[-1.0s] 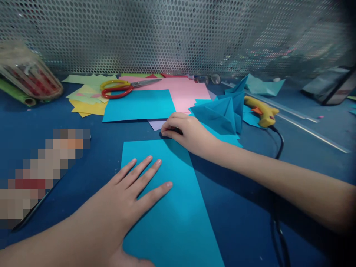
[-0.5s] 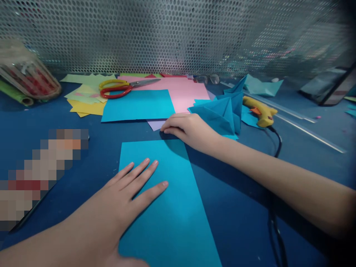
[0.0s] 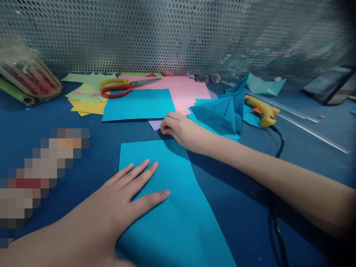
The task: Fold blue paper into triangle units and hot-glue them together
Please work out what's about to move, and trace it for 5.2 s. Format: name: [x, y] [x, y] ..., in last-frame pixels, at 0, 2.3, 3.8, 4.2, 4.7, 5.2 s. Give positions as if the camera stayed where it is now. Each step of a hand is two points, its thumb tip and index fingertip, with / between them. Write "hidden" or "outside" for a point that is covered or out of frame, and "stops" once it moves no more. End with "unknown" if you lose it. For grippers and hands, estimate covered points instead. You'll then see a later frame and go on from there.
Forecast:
blue paper sheet: [166, 202] [160, 195] [171, 193] [181, 194] [179, 190] [183, 183]
left hand: [136, 265]/[170, 192] [125, 215]/[162, 195] [136, 224]/[160, 220] [134, 221]/[155, 204] [129, 208]/[158, 182] [162, 252]/[170, 202]
right hand: [163, 129]/[162, 135] [175, 239]/[166, 225] unknown

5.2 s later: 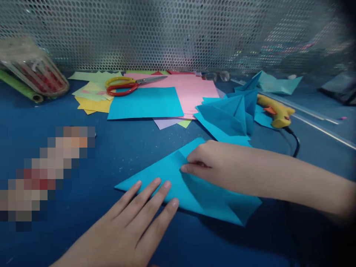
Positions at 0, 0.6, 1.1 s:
blue paper sheet: [190, 185] [188, 185] [183, 183]
left hand: [169, 256]/[177, 204] [164, 255]/[169, 202] [161, 246]/[164, 199]
right hand: [184, 167]/[208, 179] [184, 161]/[206, 175] [182, 160]/[205, 177]

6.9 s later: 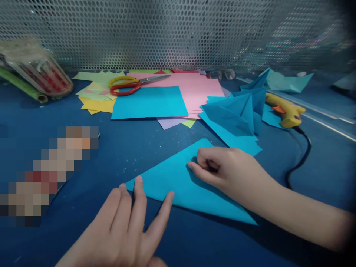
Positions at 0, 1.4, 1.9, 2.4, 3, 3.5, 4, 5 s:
blue paper sheet: [191, 182] [196, 182] [200, 183] [204, 185] [199, 155] [194, 178] [185, 184] [175, 172]
left hand: [164, 254]/[172, 195] [156, 250]/[173, 202] unknown
right hand: [191, 164]/[214, 172] [217, 217]/[205, 220] unknown

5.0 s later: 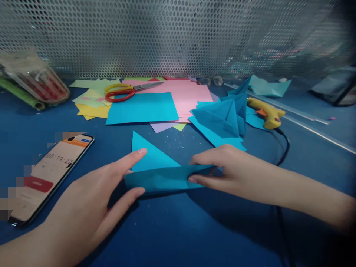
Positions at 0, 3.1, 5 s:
blue paper sheet: [161, 172] [165, 171] [180, 211]
right hand: [188, 177]/[202, 184] [239, 177]/[215, 190] [216, 188]/[212, 180]

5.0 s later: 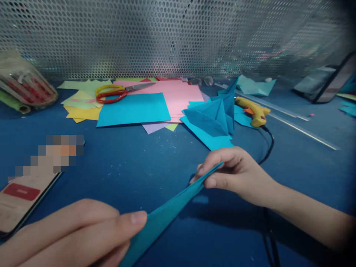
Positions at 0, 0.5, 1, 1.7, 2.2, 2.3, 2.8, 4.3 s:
blue paper sheet: [167, 211] [158, 211] [160, 217] [152, 209] [150, 209] [150, 210] [151, 208] [146, 214]
right hand: [201, 187]/[198, 179] [207, 174]/[184, 163] [191, 173]/[184, 175] [170, 198]/[157, 179] [172, 203]/[159, 181] [178, 201]/[165, 181] [210, 195]/[193, 184] [168, 205]/[155, 188]

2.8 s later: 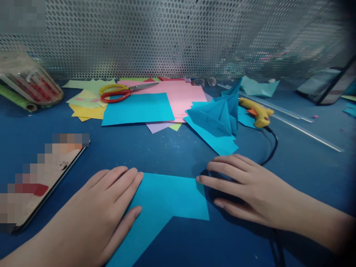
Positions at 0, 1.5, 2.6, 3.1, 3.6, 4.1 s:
blue paper sheet: [157, 205] [153, 210] [174, 231] [171, 226] [159, 216] [158, 230]
left hand: [134, 205]/[144, 180] [148, 245]/[156, 186] [131, 223]/[143, 258] [110, 209]/[131, 204] [149, 250]/[162, 241] outside/[169, 189]
right hand: [216, 193]/[198, 182] [175, 202]/[161, 186] [231, 256]/[157, 179] [178, 190]/[182, 183] [177, 179]/[165, 172] [181, 180]/[163, 178]

